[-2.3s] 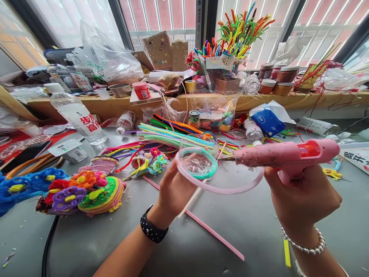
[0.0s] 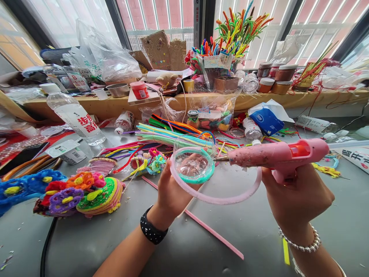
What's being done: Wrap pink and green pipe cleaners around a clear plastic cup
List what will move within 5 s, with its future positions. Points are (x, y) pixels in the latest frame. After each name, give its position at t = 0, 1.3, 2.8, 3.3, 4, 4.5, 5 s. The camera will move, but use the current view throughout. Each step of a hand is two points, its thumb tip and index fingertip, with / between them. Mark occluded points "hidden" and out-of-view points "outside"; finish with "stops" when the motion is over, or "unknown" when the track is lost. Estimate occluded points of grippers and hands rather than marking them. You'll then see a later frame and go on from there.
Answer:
pink hot glue gun: (281, 156) (237, 166) (232, 162) stops
clear plastic cup with green band: (194, 161) (191, 154) (205, 159) (205, 160) (202, 166) (206, 168) (206, 165)
light pink pipe cleaner: (210, 200) (228, 197) (232, 172) (233, 170) (231, 171) (233, 174) (232, 168)
left hand: (169, 155)/(197, 151) (173, 152)/(186, 141) (194, 158)/(209, 152) (193, 154)/(207, 152) (195, 156)/(206, 155) (198, 156)/(207, 159) (204, 163)/(209, 161)
right hand: (265, 164)/(278, 181) (233, 181)/(238, 154) (247, 162)/(244, 168) (241, 161)/(240, 167) (238, 162)/(237, 167) (241, 165)/(242, 165) (240, 166)/(238, 166)

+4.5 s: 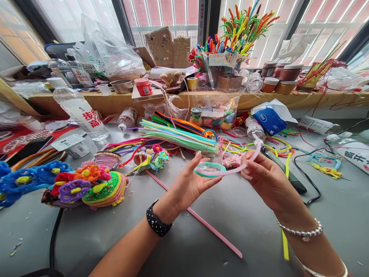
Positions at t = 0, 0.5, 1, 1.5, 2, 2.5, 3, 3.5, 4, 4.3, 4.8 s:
clear plastic cup with green band: (209, 164) (210, 162) (210, 159) (213, 160) (212, 163) (212, 163) (213, 163) (214, 164) (215, 167) (217, 178) (219, 193)
light pink pipe cleaner: (236, 170) (236, 165) (236, 164) (238, 164) (238, 166) (238, 166) (238, 166) (239, 166) (239, 169) (240, 186) (243, 207)
left hand: (202, 153)/(211, 156) (208, 159)/(212, 158) (205, 162)/(208, 157) (205, 159)/(213, 156) (206, 160)/(219, 161) (210, 167)/(213, 157) (211, 174)/(214, 158) (210, 176)/(220, 159) (208, 180)/(223, 162) (207, 193)/(231, 160) (208, 210)/(235, 169)
right hand: (246, 161)/(246, 162) (244, 163)/(241, 163) (244, 162)/(243, 161) (244, 161)/(245, 158) (242, 162)/(244, 160) (247, 162)/(247, 159) (244, 161)/(245, 158) (244, 162)/(245, 159) (244, 164)/(247, 162) (253, 172)/(261, 174) (259, 186)/(266, 185)

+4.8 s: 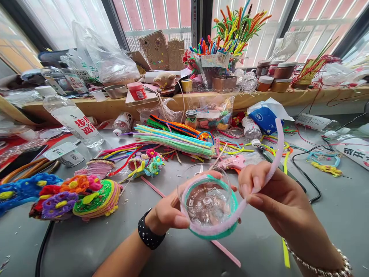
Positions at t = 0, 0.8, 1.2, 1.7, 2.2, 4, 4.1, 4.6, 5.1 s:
clear plastic cup with green band: (208, 205) (210, 216) (211, 217) (212, 222) (208, 228) hidden (209, 216) (209, 213) (210, 191)
light pink pipe cleaner: (234, 219) (235, 232) (235, 233) (239, 237) (240, 233) (229, 237) (230, 237) (230, 232) (227, 201)
left hand: (195, 226)/(226, 176) (186, 253)/(230, 187) (188, 250)/(231, 189) (188, 255)/(233, 193) (193, 263)/(226, 182) unknown
right hand: (249, 196)/(258, 194) (242, 205)/(250, 196) (244, 202)/(251, 196) (239, 204)/(245, 198) (240, 216)/(241, 204) (231, 200)/(234, 193) (231, 200)/(234, 194) (230, 198)/(223, 186) (224, 176)/(213, 170)

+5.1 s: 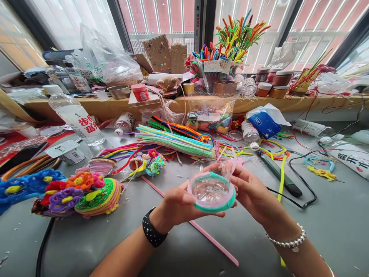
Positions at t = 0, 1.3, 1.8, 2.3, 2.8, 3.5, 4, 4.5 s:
clear plastic cup with green band: (212, 189) (212, 205) (214, 191) (211, 166) (205, 165) (206, 168) stops
light pink pipe cleaner: (228, 199) (231, 223) (231, 207) (227, 175) (222, 174) (223, 177) (228, 181) (228, 179)
left hand: (195, 204)/(223, 160) (197, 223)/(228, 175) (195, 208)/(226, 168) (192, 158)/(208, 148) (204, 180)/(210, 158) (202, 183)/(213, 161) (212, 195)/(217, 170) (218, 189)/(204, 156)
right hand: (225, 175)/(214, 170) (232, 189)/(234, 185) (233, 178)/(235, 178) (233, 168)/(237, 172) (227, 170)/(233, 174) (228, 173)/(234, 176) (232, 180)/(239, 182) (226, 180)/(232, 182)

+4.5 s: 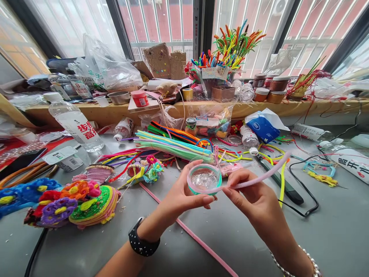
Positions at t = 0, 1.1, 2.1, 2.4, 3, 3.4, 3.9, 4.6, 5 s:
clear plastic cup with green band: (204, 178) (204, 179) (207, 181) (206, 182) (208, 188) (210, 193) (213, 203) (213, 196) (210, 184)
light pink pipe cleaner: (226, 188) (226, 189) (231, 195) (231, 198) (229, 200) (230, 205) (232, 216) (229, 208) (224, 198)
left hand: (216, 198)/(203, 163) (216, 198)/(206, 168) (207, 200)/(205, 172) (202, 201)/(208, 172) (197, 208)/(210, 172) (196, 221)/(212, 178) (191, 228)/(217, 188) (184, 210)/(219, 187) (184, 178)/(217, 175)
right hand: (224, 188)/(230, 191) (231, 186)/(234, 189) (243, 195)/(244, 198) (255, 194)/(251, 200) (248, 188)/(247, 195) (244, 189)/(244, 194) (241, 197)/(243, 198) (236, 192)/(235, 191) (230, 188)/(235, 188)

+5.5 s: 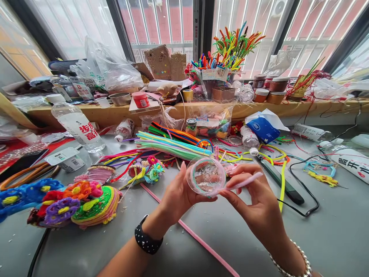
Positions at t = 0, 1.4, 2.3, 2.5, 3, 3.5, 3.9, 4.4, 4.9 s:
clear plastic cup with green band: (206, 177) (211, 197) (213, 200) (213, 200) (213, 195) (210, 187) (208, 176) (206, 176) (207, 181)
light pink pipe cleaner: (220, 190) (223, 213) (214, 184) (213, 184) (210, 186) (210, 182) (211, 178) (206, 174) (215, 183)
left hand: (188, 162)/(211, 164) (196, 171)/(217, 182) (204, 207)/(213, 179) (206, 207)/(214, 178) (212, 225)/(207, 169) (213, 208)/(203, 168) (211, 199)/(204, 171) (216, 194)/(205, 167) (206, 176)/(204, 176)
right hand: (223, 189)/(227, 186) (229, 189)/(235, 193) (229, 187)/(226, 186) (229, 186)/(224, 183) (238, 190)/(226, 183) (235, 197)/(223, 175) (226, 198)/(218, 174) (217, 197)/(215, 167) (206, 188)/(203, 169)

